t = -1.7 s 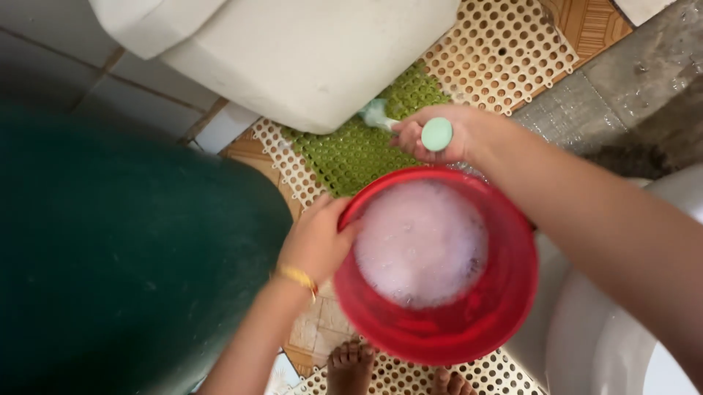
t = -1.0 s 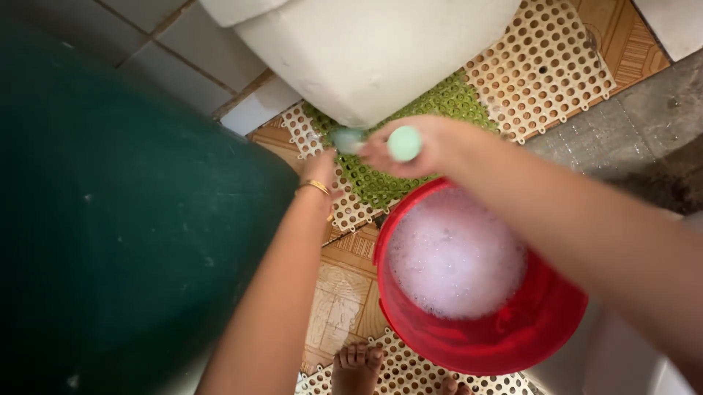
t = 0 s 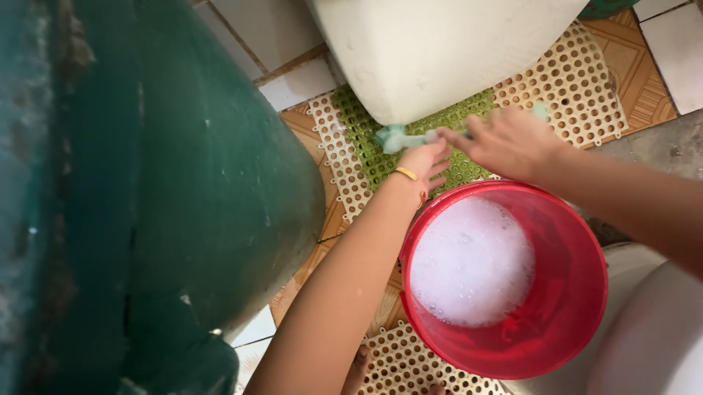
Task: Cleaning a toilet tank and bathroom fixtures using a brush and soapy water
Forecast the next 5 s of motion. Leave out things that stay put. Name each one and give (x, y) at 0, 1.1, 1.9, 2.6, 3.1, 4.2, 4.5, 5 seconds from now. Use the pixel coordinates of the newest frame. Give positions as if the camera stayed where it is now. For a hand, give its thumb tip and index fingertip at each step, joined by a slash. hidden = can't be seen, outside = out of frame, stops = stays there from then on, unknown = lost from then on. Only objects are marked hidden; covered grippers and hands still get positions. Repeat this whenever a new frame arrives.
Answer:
mint green toilet brush: (448, 135) (524, 114) (425, 135) (483, 109) (450, 90) (466, 85) (565, 68) (477, 107)
left hand: (443, 138)/(450, 140) (374, 139)/(378, 141) (347, 156)/(350, 159) (368, 118)/(368, 141) (354, 104)/(347, 127) (378, 78)/(347, 104) outside outside
right hand: (486, 147)/(444, 127) (544, 126)/(509, 110) (461, 136)/(423, 125) (544, 131)/(491, 103) (492, 121)/(470, 74) (501, 110)/(498, 68) (561, 105)/(571, 74) (512, 123)/(509, 98)

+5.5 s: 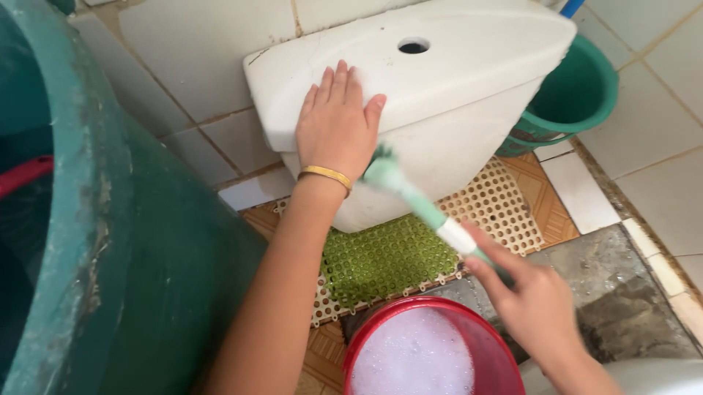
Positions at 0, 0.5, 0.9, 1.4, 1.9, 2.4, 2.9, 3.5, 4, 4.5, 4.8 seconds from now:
mint green toilet brush: (453, 234) (455, 382) (435, 388) (524, 232) (362, 240) (425, 226) (422, 217) (450, 228) (465, 224) (458, 219) (518, 167)
left hand: (377, 96)/(351, 69) (391, 94)/(365, 65) (400, 101)/(392, 68) (436, 115)/(431, 64) (416, 108)/(427, 66) (394, 99)/(399, 59) (395, 104)/(403, 61) (439, 119)/(448, 67) (442, 118)/(443, 65) (439, 111)/(463, 52) (442, 105)/(457, 45)
right hand: (483, 266)/(487, 231) outside/(471, 366) outside/(446, 390) (565, 272)/(550, 259) (374, 229)/(362, 227) (460, 209)/(444, 209) (462, 204)/(453, 203) (429, 226)/(423, 223) (467, 216)/(453, 220) (456, 219)/(453, 219) (519, 175)/(514, 168)

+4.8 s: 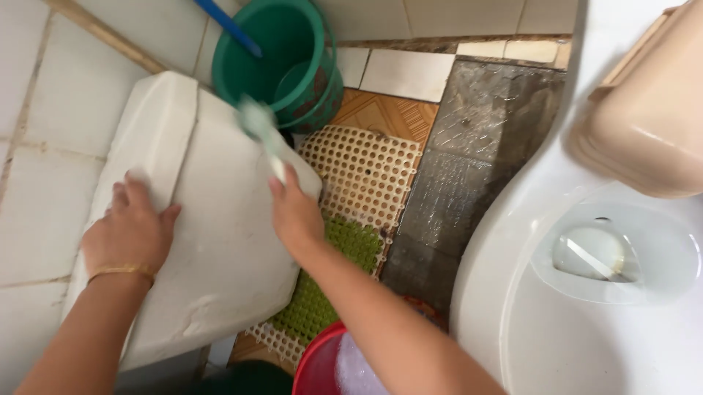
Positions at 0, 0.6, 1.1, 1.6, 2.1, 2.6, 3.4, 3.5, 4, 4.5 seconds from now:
mint green toilet brush: (279, 170) (237, 245) (233, 211) (196, 189) (106, 221) (99, 213) (185, 183) (292, 178) (446, 293) (425, 342)
left hand: (177, 209)/(127, 175) (155, 209)/(137, 178) (144, 244)/(144, 198) (162, 246)/(127, 208) (90, 260)/(34, 266) (80, 277)/(41, 272) (135, 237)/(112, 238) (144, 234)/(114, 236) (192, 282)/(142, 263) (146, 300)/(97, 274)
right hand: (277, 181)/(287, 165) (249, 257)/(250, 221) (240, 231)/(240, 193) (212, 198)/(197, 156) (122, 222)/(102, 208) (115, 211)/(87, 197) (241, 204)/(204, 158) (352, 189)/(313, 153) (458, 306)/(447, 296) (436, 348)/(426, 332)

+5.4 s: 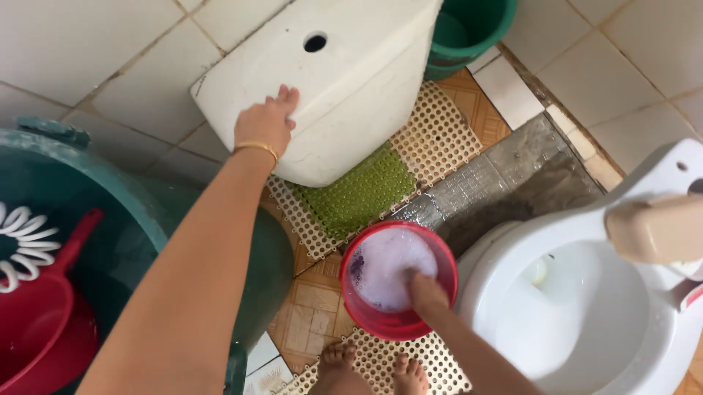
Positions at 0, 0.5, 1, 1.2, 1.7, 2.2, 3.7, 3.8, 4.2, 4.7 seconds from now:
mint green toilet brush: (413, 281) (386, 230) (247, 82) (251, 55) (268, 44) (306, 22) (392, 319) (395, 317) (391, 309) (297, 228)
white ceramic toilet tank: (327, 88) (327, 88) (327, 88) (327, 88) (341, 81) (339, 91) (341, 105) (342, 105) (341, 108) (349, 107)
left hand: (286, 120)/(294, 92) (271, 174)/(255, 137) (285, 158)/(263, 111) (294, 150)/(258, 101) (303, 150)/(270, 93) (305, 137)/(266, 96) (314, 153)/(273, 128) stops
right hand: (414, 281)/(416, 274) (404, 273)/(401, 250) (283, 116)/(272, 98) (250, 72)/(246, 78) (308, 91)/(283, 69) (318, 13)/(321, 22) (379, 351)/(396, 328) (383, 350)/(399, 329) (389, 302)/(392, 306) (272, 262)/(273, 259)

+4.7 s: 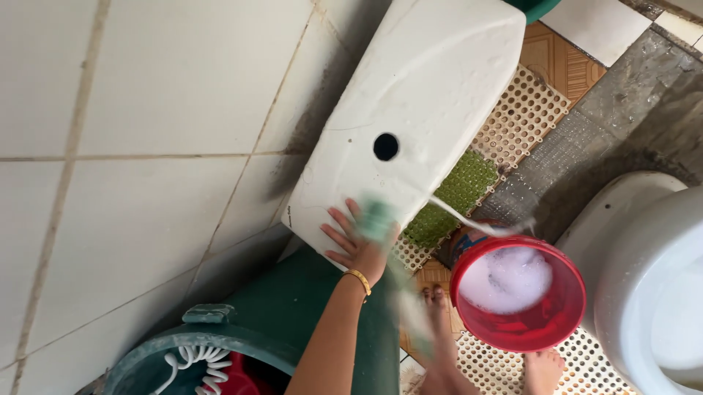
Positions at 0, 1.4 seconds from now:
mint green toilet brush: (409, 307) (314, 176)
left hand: (401, 224)/(348, 204) (403, 238)/(354, 218)
right hand: (404, 358)/(398, 342) (303, 198)/(306, 194)

